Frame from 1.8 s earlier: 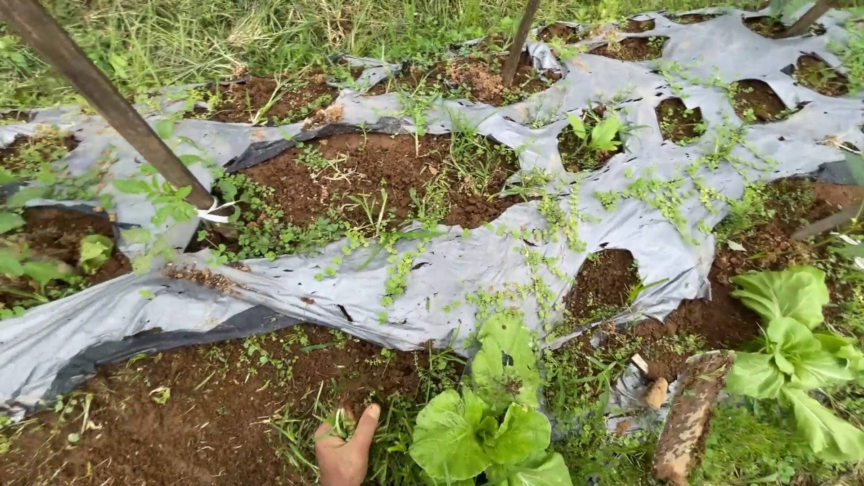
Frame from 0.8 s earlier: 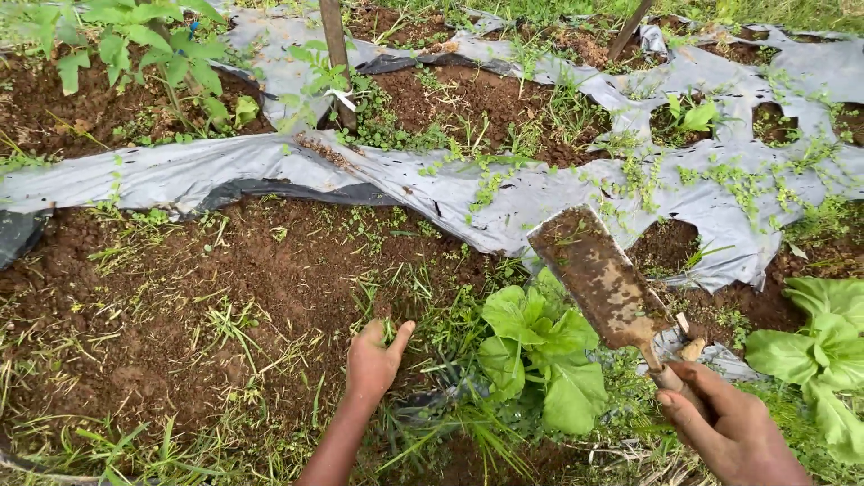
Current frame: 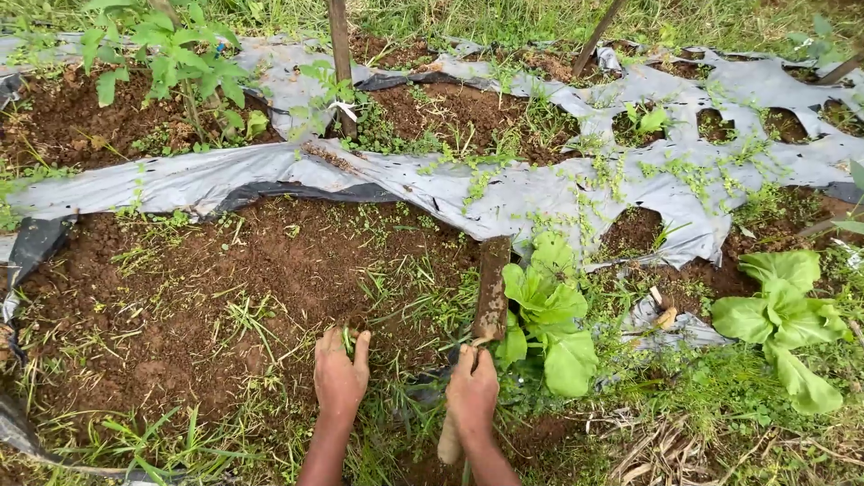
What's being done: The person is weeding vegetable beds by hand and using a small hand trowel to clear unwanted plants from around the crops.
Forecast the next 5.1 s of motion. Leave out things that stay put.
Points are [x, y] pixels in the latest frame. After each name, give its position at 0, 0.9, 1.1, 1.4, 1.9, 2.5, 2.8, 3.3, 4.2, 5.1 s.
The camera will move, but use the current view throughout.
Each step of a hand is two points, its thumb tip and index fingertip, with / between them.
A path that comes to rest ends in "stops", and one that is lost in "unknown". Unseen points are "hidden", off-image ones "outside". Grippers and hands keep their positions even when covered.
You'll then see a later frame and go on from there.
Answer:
rusty flat-bladed trowel with wooden handle: [482, 331] [455, 356] [448, 339] [422, 344] [464, 336] [439, 348] [424, 334] [386, 395] [429, 362] [438, 343]
small handful of grass clippings: [347, 340] [269, 325] stops
left hand: [368, 337]/[339, 331] [293, 335]/[239, 326] [290, 337]/[238, 328] [274, 341]/[240, 325] [272, 345]/[237, 327] [276, 343]/[237, 328] [269, 345]/[240, 325] [236, 350]/[230, 324] [248, 345]/[235, 320] [258, 345]/[241, 322]
right hand: [468, 353]/[458, 364] [445, 372]/[434, 391] [435, 342]/[429, 360] [410, 361]/[408, 383] [446, 344]/[439, 359] [424, 370]/[419, 383] [416, 355]/[412, 368] [381, 423]/[381, 443] [435, 377]/[419, 399] [440, 357]/[417, 367]

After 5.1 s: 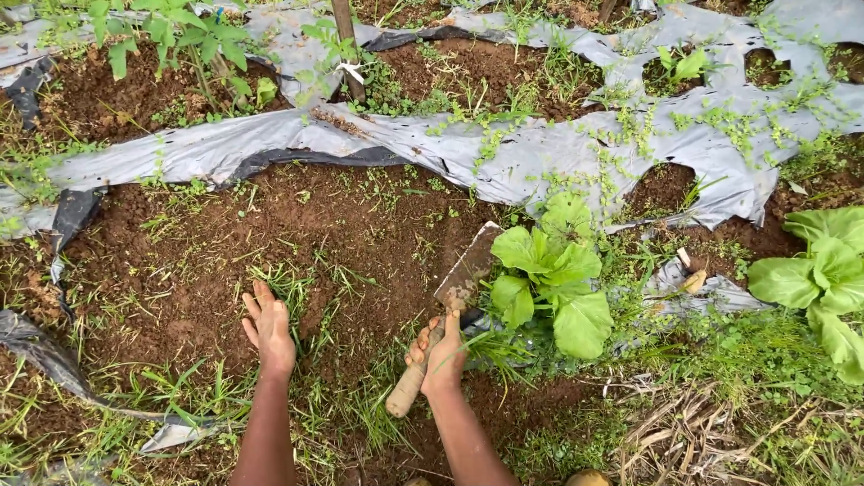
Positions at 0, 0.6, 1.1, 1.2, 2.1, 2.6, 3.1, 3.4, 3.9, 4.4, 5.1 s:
rusty flat-bladed trowel with wooden handle: [451, 304] [437, 273] [741, 336] [743, 376] [730, 434] stops
long-bladed grass tuft: [499, 348] [499, 348] [499, 348] [499, 348] [499, 348] [513, 383] [478, 374] [473, 392] [380, 377] [372, 414] hidden
clump of small leafy weeds: hidden hidden hidden hidden [537, 357] hidden hidden hidden [523, 329] [512, 346] [577, 404]
left hand: [277, 303]/[261, 282] [284, 298]/[262, 281] [491, 292]/[499, 271] [495, 292]/[499, 275] [472, 348]/[434, 306] [499, 376]/[506, 365] [487, 364]/[482, 370] [483, 389]/[470, 411] [398, 376]/[402, 385] unknown
right hand: [453, 317]/[429, 326] [423, 305]/[434, 314] [724, 376]/[721, 400] [714, 407]/[709, 427] [555, 398]/[569, 367] [524, 337]/[522, 321] [497, 331]/[516, 309] [504, 322]/[509, 305] [528, 319]/[520, 306] [513, 345]/[509, 329] [582, 392]/[594, 374]

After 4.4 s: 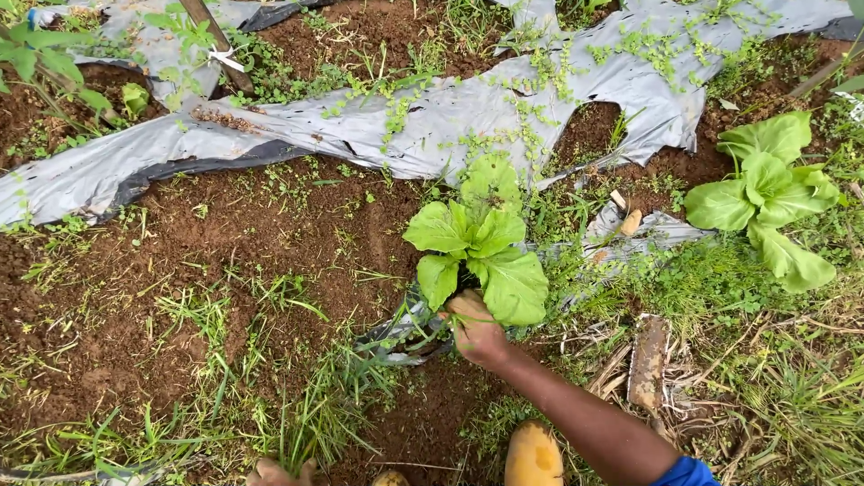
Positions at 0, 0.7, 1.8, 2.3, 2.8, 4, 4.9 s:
clump of small leafy weeds: [456, 321] [528, 367] [518, 350] [518, 350] [518, 350] [518, 350] hidden
right hand: [456, 321]/[450, 305] [527, 356]/[540, 334] [543, 309]/[539, 275] [540, 301]/[545, 276] [537, 299]/[543, 278] [549, 306]/[577, 279] [550, 310]/[541, 274]

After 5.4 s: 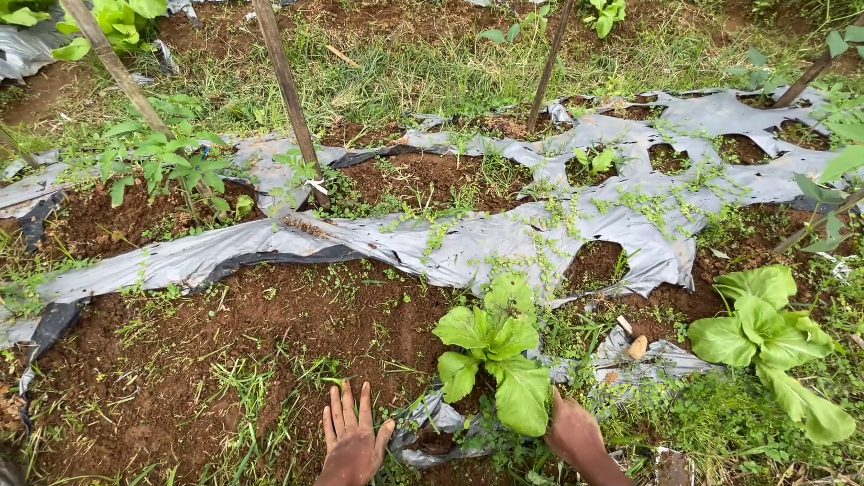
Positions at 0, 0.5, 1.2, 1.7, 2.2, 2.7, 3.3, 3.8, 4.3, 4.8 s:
right hand: [560, 430]/[552, 393] [555, 431]/[552, 393] [556, 444]/[566, 386] [572, 425]/[576, 403] [553, 446]/[558, 430] [564, 442]/[561, 438] [563, 451]/[579, 478] [550, 475]/[573, 476] [542, 448]/[543, 404] [521, 436]/[535, 421]

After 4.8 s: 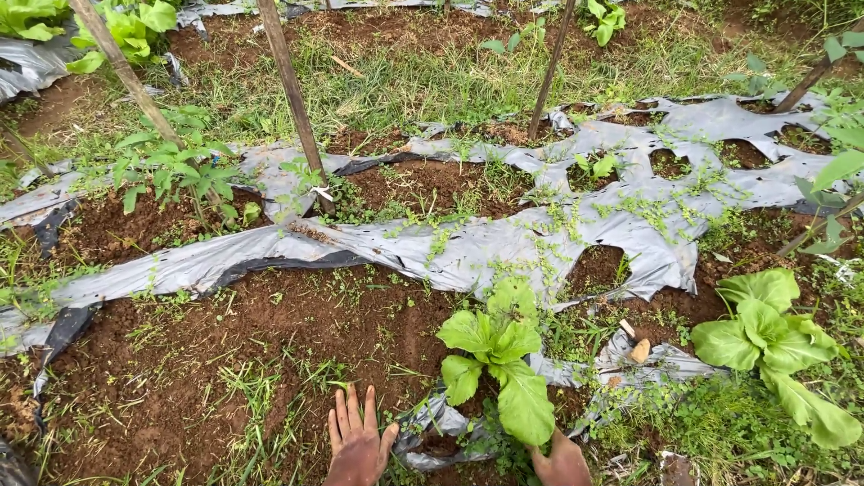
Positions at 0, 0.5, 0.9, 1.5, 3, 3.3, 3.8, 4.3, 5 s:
clump of small leafy weeds: hidden hidden hidden [542, 455] [542, 455] [542, 455] [505, 428] [493, 440] [491, 418]
torn strip of grey plastic mulch: [443, 429] [443, 429] [443, 429] [443, 429] [443, 429] [443, 429] [443, 429] [443, 429] [459, 436]
right hand: [528, 442]/[541, 427] [534, 436]/[534, 447] [527, 438]/[558, 402] [530, 471]/[534, 429] [547, 413]/[577, 406] [552, 422]/[558, 424] [505, 456]/[520, 421] [497, 447]/[509, 425] [480, 420]/[492, 405]

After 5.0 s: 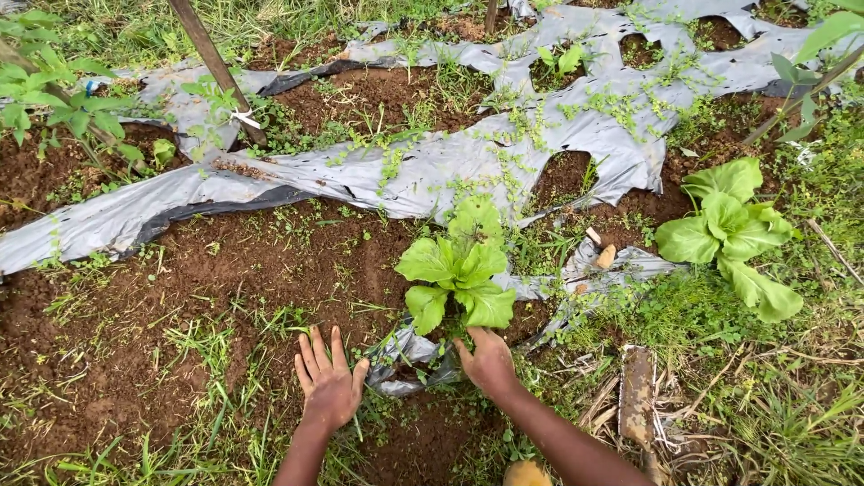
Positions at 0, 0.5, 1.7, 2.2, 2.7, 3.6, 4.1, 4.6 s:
rusty flat-bladed trowel with wooden handle: [637, 416] [637, 416] [637, 416] [617, 380] [600, 350] [573, 312] [550, 318] [554, 325]
clump of small leafy weeds: [463, 344] [471, 379] [497, 393] hidden hidden hidden hidden hidden
torn strip of grey plastic mulch: [432, 364] [451, 365] [431, 364] stops
left hand: [364, 357]/[331, 327] [365, 357]/[331, 327] [409, 378]/[393, 350] [353, 372]/[356, 360] [337, 332]/[300, 309] stops
right hand: [455, 343]/[466, 328] [472, 382]/[468, 362] unknown

